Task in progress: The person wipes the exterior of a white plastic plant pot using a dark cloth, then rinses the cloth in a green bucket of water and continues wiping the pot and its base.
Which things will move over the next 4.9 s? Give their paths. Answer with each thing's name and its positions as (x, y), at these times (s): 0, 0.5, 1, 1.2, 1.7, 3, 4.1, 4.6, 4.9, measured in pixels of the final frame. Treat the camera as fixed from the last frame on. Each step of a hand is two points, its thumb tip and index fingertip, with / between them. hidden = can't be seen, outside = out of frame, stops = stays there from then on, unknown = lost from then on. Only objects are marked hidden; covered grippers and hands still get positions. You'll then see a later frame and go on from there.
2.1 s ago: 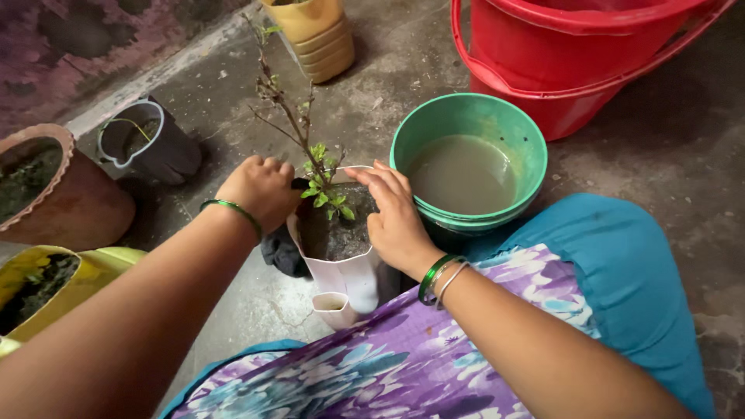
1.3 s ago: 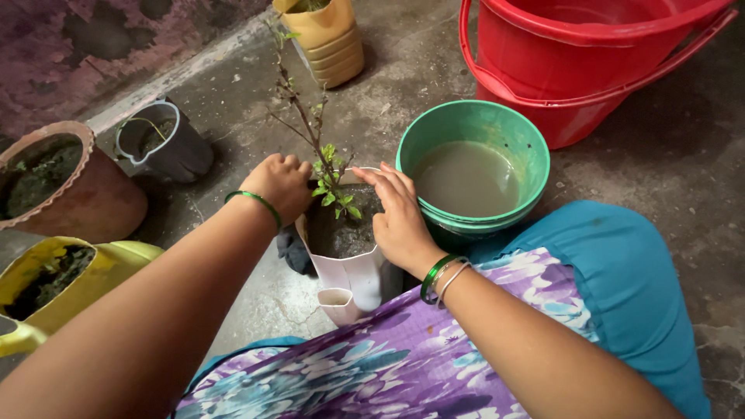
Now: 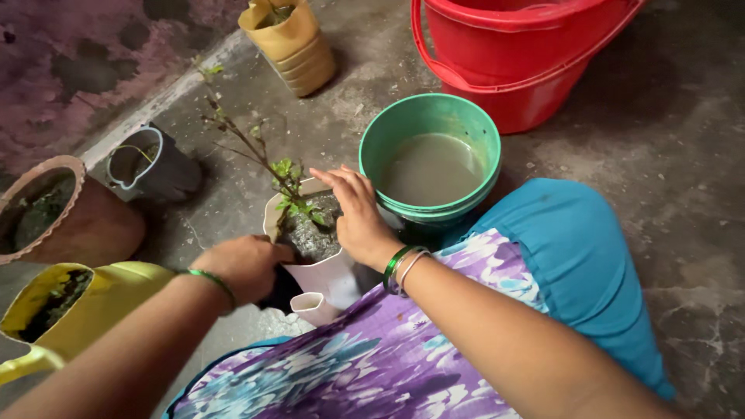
white plastic pot with plant: (319, 247) (319, 244) (315, 248) (316, 249) (310, 249) (279, 234) stops
dark cloth: (277, 290) (274, 274) (271, 259) (280, 272) (276, 299) hidden hidden (183, 207) (210, 240)
left hand: (268, 274)/(291, 264) (261, 212)/(261, 208) (256, 259)/(266, 257) (265, 270)/(269, 268) (283, 285)/(273, 283) (217, 232)/(224, 233) (212, 228)/(209, 232) (217, 255)/(223, 250) (224, 275)/(230, 277)
right hand: (351, 218)/(316, 172) (351, 216)/(317, 168) (347, 213)/(312, 170) (348, 213)/(313, 173) (338, 227)/(329, 169) (302, 272)/(312, 236) (303, 274)/(323, 247) stops

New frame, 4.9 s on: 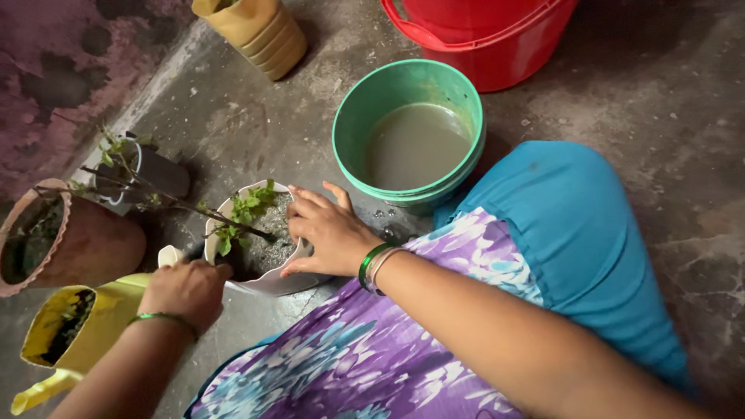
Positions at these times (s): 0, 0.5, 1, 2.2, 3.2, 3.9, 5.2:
white plastic pot with plant: (258, 241) (258, 240) (261, 245) (257, 252) (251, 259) (222, 281) (222, 281)
dark cloth: (190, 250) (195, 243) (194, 248) (244, 185) (254, 330) (278, 328) (319, 227)
left hand: (210, 284)/(219, 285) (263, 293)/(271, 273) (258, 285)/(240, 276) (206, 293)/(219, 284) (254, 303)/(260, 290) (272, 331)/(277, 324) (154, 267)/(167, 264)
right hand: (286, 276)/(303, 243) (289, 271)/(301, 240) (286, 250)/(283, 218) (279, 281)/(292, 219) (277, 297)/(270, 209) (306, 355)/(276, 319) (298, 206)/(284, 160)

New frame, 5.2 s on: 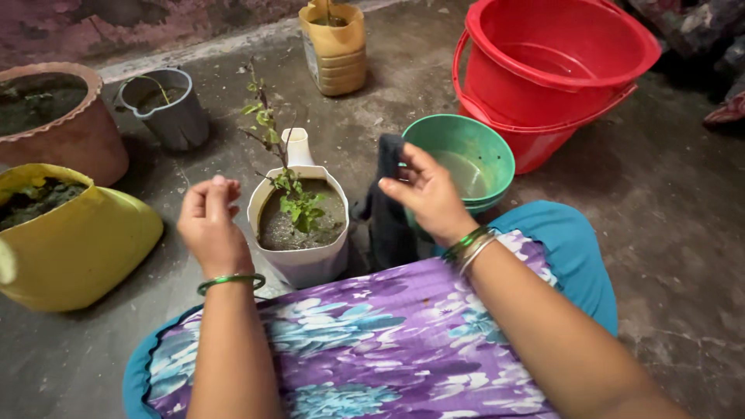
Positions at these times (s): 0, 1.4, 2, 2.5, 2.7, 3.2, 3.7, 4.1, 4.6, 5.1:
dark cloth: (390, 209) (360, 237) (366, 238) (369, 243) (370, 239) (374, 250) (365, 273) (340, 275) (333, 276) (333, 273)
left hand: (218, 181)/(226, 186) (251, 203)/(252, 203) (252, 202)/(252, 202) (249, 207)/(252, 204) (248, 208)/(253, 205) (244, 208)/(251, 203) (243, 210)/(249, 205) (243, 209)/(252, 203) (241, 203)/(263, 197) (241, 208)/(259, 198)
right hand: (385, 185)/(388, 148) (308, 184)/(277, 185) (287, 187)/(292, 172) (340, 195)/(337, 184) (337, 197)/(338, 191) (355, 227)/(361, 220) (340, 247)/(360, 244) (318, 254)/(320, 255) (313, 255)/(320, 260) (311, 256)/(317, 260)

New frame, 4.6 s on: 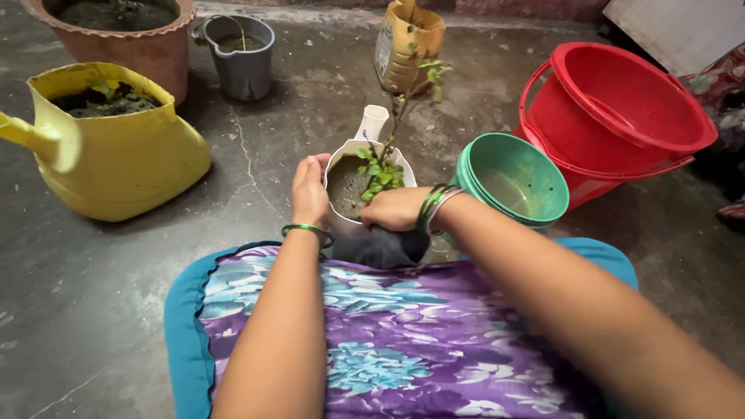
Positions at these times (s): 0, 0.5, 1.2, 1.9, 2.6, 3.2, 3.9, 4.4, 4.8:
white plastic pot with plant: (365, 192) (368, 191) (375, 198) (373, 200) (379, 202) stops
dark cloth: (382, 247) (380, 245) (407, 254) (407, 256) (430, 252) (415, 255) (412, 259) (443, 246) (429, 254)
left hand: (311, 157)/(330, 158) (313, 160)/(326, 158) (325, 169)/(332, 163) (326, 170)/(330, 163) (335, 173)/(331, 164) (331, 170)/(320, 160) (338, 170)/(325, 159) (342, 169)/(326, 159) (342, 178)/(331, 167)
right hand: (371, 222)/(371, 229) (368, 222)/(366, 229) (393, 234)/(395, 238) (401, 233)/(394, 231) (428, 233)/(413, 226) (396, 238)/(388, 239) (398, 244)/(385, 243) (443, 213)/(422, 216) (427, 240)/(419, 231)

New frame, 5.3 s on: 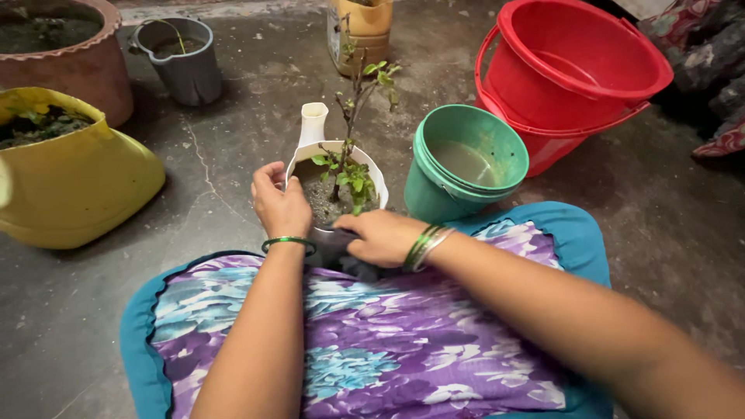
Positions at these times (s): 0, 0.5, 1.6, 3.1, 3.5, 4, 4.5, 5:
dark cloth: (355, 263) (408, 232) (400, 225) (354, 261) (376, 252) (445, 218) (442, 234) (419, 233)
left hand: (293, 180)/(277, 166) (295, 181)/(276, 164) (295, 184)/(276, 165) (292, 174)/(273, 165) (258, 163)/(255, 159) (404, 235)/(401, 221) (397, 258)/(380, 261) (419, 211)/(405, 187)
right hand: (354, 246)/(336, 227) (412, 203)/(385, 204) (394, 190)/(390, 195) (326, 243)/(325, 241) (384, 241)/(363, 220) (510, 163)/(481, 168) (505, 156)/(484, 158) (431, 198)/(419, 195)

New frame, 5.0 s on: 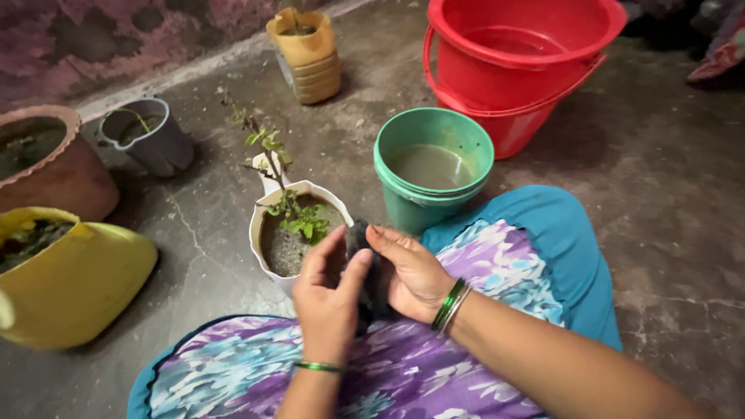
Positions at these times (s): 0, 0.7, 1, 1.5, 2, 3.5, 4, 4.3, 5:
dark cloth: (368, 274) (377, 270) (381, 273) (376, 280) (370, 287) (455, 128) (419, 219) (413, 232) (419, 213)
left hand: (359, 253)/(344, 230) (364, 251)/(362, 227) (369, 260)/(367, 233) (354, 254)/(356, 241) (347, 249)/(349, 237) (427, 101)/(413, 89) (449, 198)/(449, 179) (439, 206)/(443, 194) (454, 161)/(445, 161)
right hand: (375, 234)/(361, 234) (375, 241)/(367, 240) (376, 241)/(373, 237) (368, 252)/(371, 246) (360, 264)/(370, 257) (490, 54)/(491, 50) (482, 106)/(477, 108) (483, 101)/(476, 100) (479, 106)/(471, 104)

